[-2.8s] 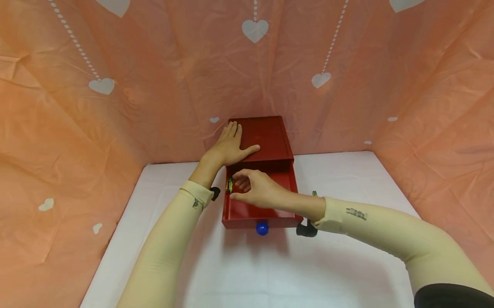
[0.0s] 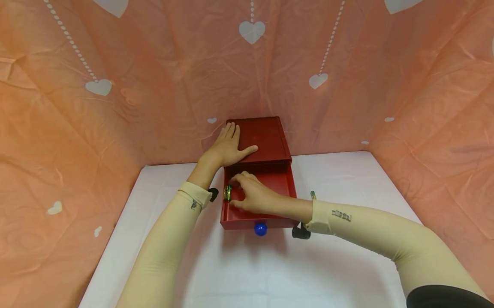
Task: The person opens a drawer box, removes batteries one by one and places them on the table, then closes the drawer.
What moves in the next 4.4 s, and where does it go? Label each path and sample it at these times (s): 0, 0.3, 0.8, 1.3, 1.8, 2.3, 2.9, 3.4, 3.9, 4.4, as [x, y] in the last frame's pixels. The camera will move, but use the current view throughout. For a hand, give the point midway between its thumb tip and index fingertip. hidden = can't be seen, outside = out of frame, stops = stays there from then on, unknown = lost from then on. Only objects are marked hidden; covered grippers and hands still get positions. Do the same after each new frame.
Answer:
green and gold battery: [228, 193] [228, 196] [228, 197] [229, 199] [230, 199] [235, 195] [248, 188] [263, 185] [283, 178] [299, 177]
right hand: [227, 195] [227, 198] [226, 199] [227, 201] [228, 200] [233, 197] [247, 191] [262, 187] [281, 181] [298, 180]

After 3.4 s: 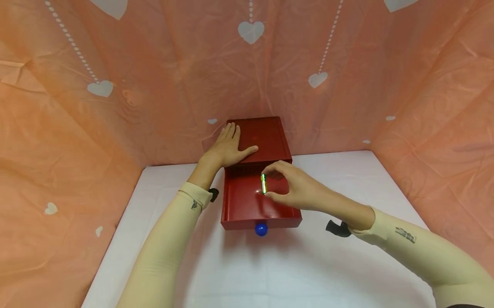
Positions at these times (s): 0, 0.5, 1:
green and gold battery: [263, 184] [283, 177] [300, 176]
right hand: [262, 186] [281, 180] [299, 179]

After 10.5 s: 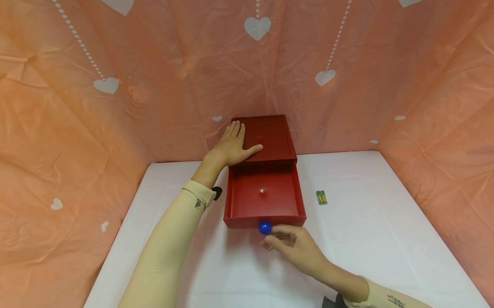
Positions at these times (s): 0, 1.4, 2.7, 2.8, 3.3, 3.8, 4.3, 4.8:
red drawer with blue knob: [264, 197] [264, 181] [263, 172] stops
right hand: [262, 238] [261, 209] [259, 184] [259, 183] [259, 178] [258, 177] [260, 177] [264, 187]

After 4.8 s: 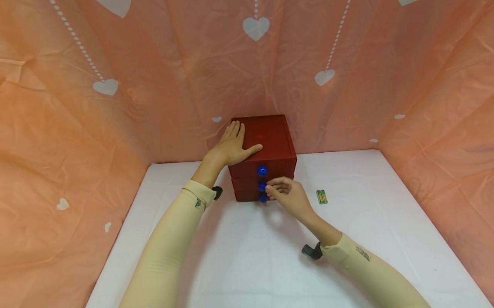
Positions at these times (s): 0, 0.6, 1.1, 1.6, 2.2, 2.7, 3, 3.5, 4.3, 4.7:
red drawer with blue knob: [262, 184] [262, 184] [262, 184] [263, 184] [263, 185] [263, 187] [263, 187] [263, 190] [264, 196] [264, 198]
right hand: [264, 187] [263, 194] [259, 192] [258, 190] [258, 190] [257, 193] [257, 195] [257, 200] [260, 214] [260, 219]

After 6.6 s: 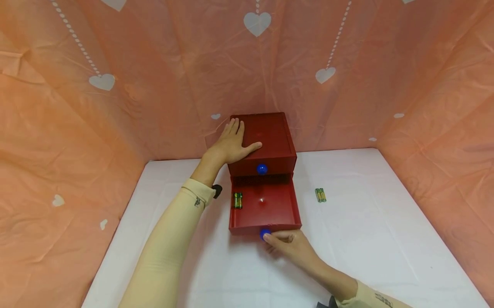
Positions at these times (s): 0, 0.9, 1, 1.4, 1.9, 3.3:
right hand: [261, 240] [262, 245] [262, 248] [260, 254] [260, 252] [241, 207]

